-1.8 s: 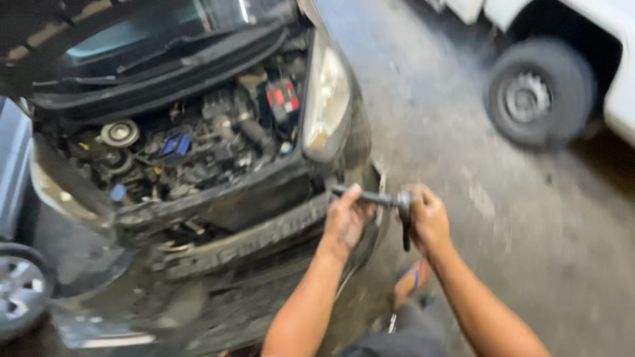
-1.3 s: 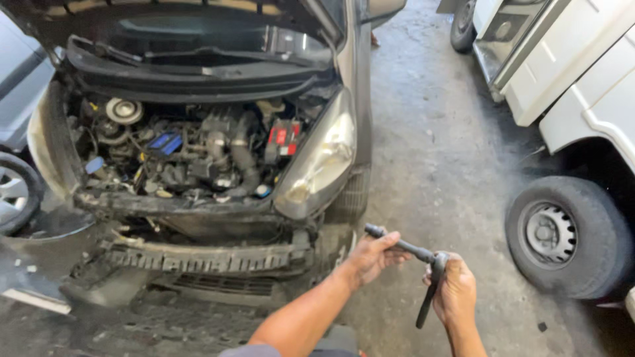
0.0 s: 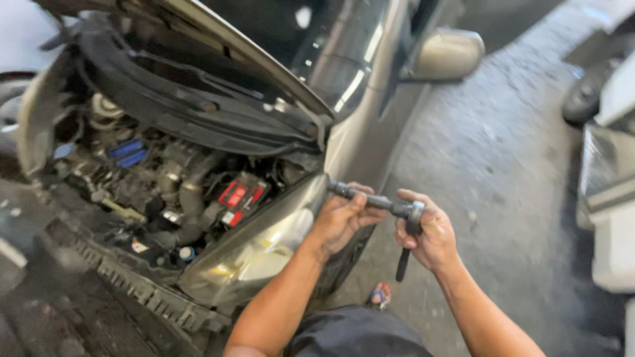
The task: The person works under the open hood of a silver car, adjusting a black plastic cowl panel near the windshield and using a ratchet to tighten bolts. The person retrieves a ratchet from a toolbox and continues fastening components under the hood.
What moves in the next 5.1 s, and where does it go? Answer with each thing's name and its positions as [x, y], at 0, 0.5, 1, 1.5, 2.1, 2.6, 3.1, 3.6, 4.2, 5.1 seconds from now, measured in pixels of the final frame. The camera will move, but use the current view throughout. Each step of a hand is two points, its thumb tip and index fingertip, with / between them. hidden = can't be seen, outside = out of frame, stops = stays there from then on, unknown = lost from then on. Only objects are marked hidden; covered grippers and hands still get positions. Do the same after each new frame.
ratchet wrench with socket extension: [412, 218] [395, 177] [331, 164] [333, 152] [336, 149] [324, 145] [317, 146] [326, 146] stops
left hand: [355, 196]/[367, 193] [335, 174]/[349, 170] [307, 146]/[307, 151] [315, 131]/[314, 125] [315, 130]/[314, 127] [315, 131]/[314, 128] [314, 131]/[312, 127] [314, 133]/[312, 129] [311, 141]/[310, 127] [308, 138]/[306, 124]
right hand: [434, 208]/[399, 193] [407, 177]/[382, 153] [317, 174]/[328, 153] [317, 154]/[336, 145] [323, 155]/[336, 142] [309, 143]/[327, 139] [310, 140]/[321, 132] [321, 142]/[326, 148] [321, 142]/[332, 157] [329, 138]/[331, 154]

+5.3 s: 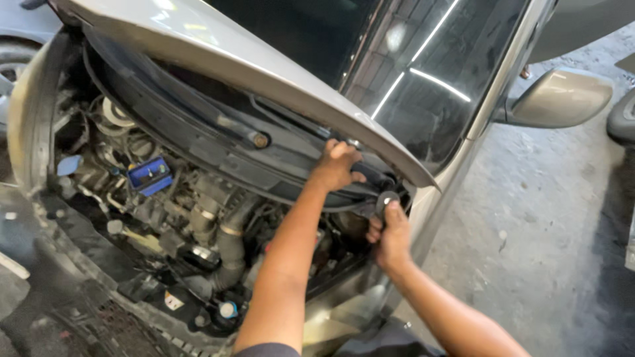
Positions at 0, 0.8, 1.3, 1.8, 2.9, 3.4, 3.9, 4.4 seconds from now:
right hand: [398, 203]/[386, 211] [390, 192]/[376, 211] [393, 195]/[385, 218] [394, 195]/[400, 217] [387, 195]/[391, 214] [393, 198]/[385, 215] [393, 201]/[394, 219] [388, 203]/[398, 215]

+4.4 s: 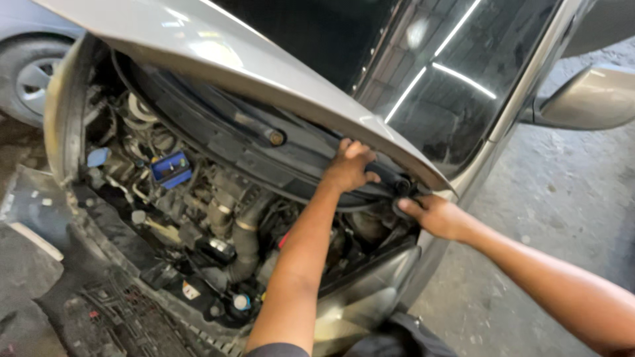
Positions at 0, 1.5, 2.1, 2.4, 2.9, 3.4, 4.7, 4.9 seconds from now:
ratchet wrench with socket extension: [407, 210] [406, 210] [409, 213] [395, 209] [406, 206] [393, 204] [394, 214] [395, 215]
right hand: [402, 201]/[413, 213] [404, 204]/[416, 217] [394, 214]/[408, 226] [381, 205]/[386, 219] [393, 211]/[407, 221] [392, 191]/[389, 217] [409, 198]/[387, 221] [402, 192]/[389, 220]

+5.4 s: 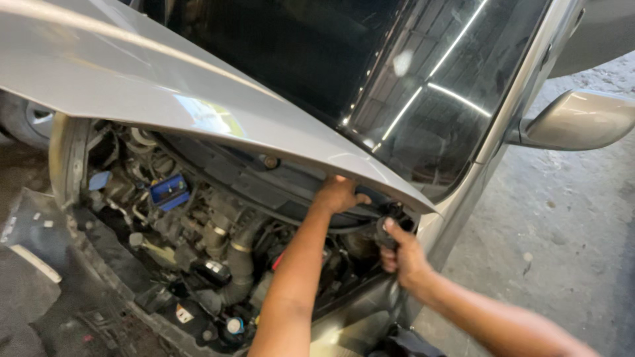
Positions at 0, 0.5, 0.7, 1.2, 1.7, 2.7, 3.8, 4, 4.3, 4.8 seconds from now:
ratchet wrench with socket extension: [388, 239] [396, 240] [388, 246] [399, 247] [397, 243] [404, 249] [416, 257] [407, 262] [392, 266] [406, 240]
left hand: [369, 205]/[362, 178] [368, 207]/[364, 177] [369, 207]/[361, 179] [369, 209]/[359, 179] [368, 204]/[363, 178] [368, 207]/[365, 182] [365, 209]/[362, 195] [362, 201]/[355, 188] stops
right hand: [391, 222]/[383, 245] [393, 222]/[398, 248] [402, 225]/[381, 248] [393, 224]/[395, 249] [387, 221]/[389, 247] [401, 218]/[387, 246] [430, 283]/[463, 296] [408, 296]/[432, 311] [371, 291]/[385, 310] [420, 277]/[437, 288]

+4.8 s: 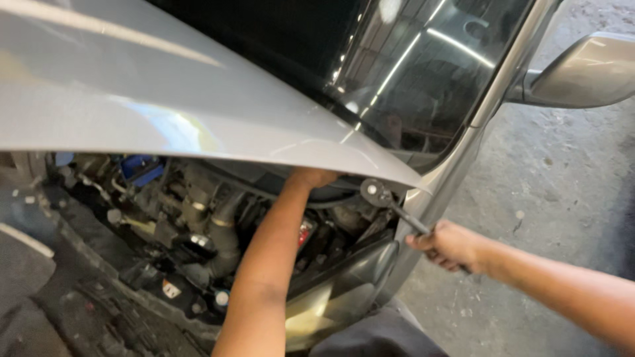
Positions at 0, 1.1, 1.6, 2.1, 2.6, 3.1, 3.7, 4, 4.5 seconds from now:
ratchet wrench with socket extension: [396, 208] [392, 220] [406, 204] [382, 216] [408, 205] [392, 209] [383, 212] [411, 198] [384, 211]
right hand: [407, 246]/[425, 257] [386, 246]/[403, 262] [415, 231]/[439, 246] [367, 236]/[376, 258] [418, 227]/[443, 246] [390, 236]/[401, 252] [371, 237]/[381, 253] [424, 222]/[449, 232] [379, 232]/[385, 249]

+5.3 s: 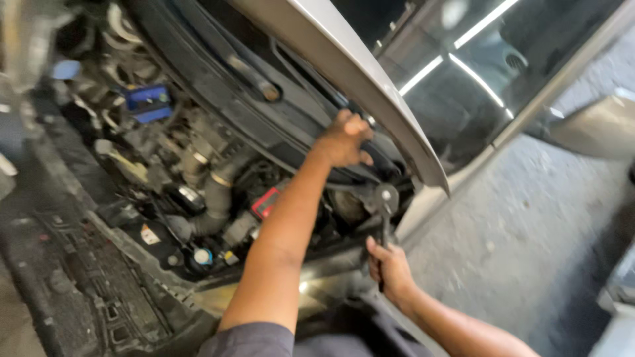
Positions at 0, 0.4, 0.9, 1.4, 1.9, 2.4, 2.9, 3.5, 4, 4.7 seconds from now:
ratchet wrench with socket extension: [385, 220] [414, 202] [397, 218] [388, 218] [421, 214] [406, 223] [386, 223] [418, 210] [389, 229] [416, 208]
right hand: [373, 239]/[380, 256] [423, 230]/[442, 243] [398, 247]/[418, 262] [376, 244]/[388, 260] [428, 234]/[460, 256] [412, 262]/[422, 266] [369, 255]/[380, 262] [425, 233]/[451, 250] [377, 255]/[385, 266] [431, 231]/[464, 246]

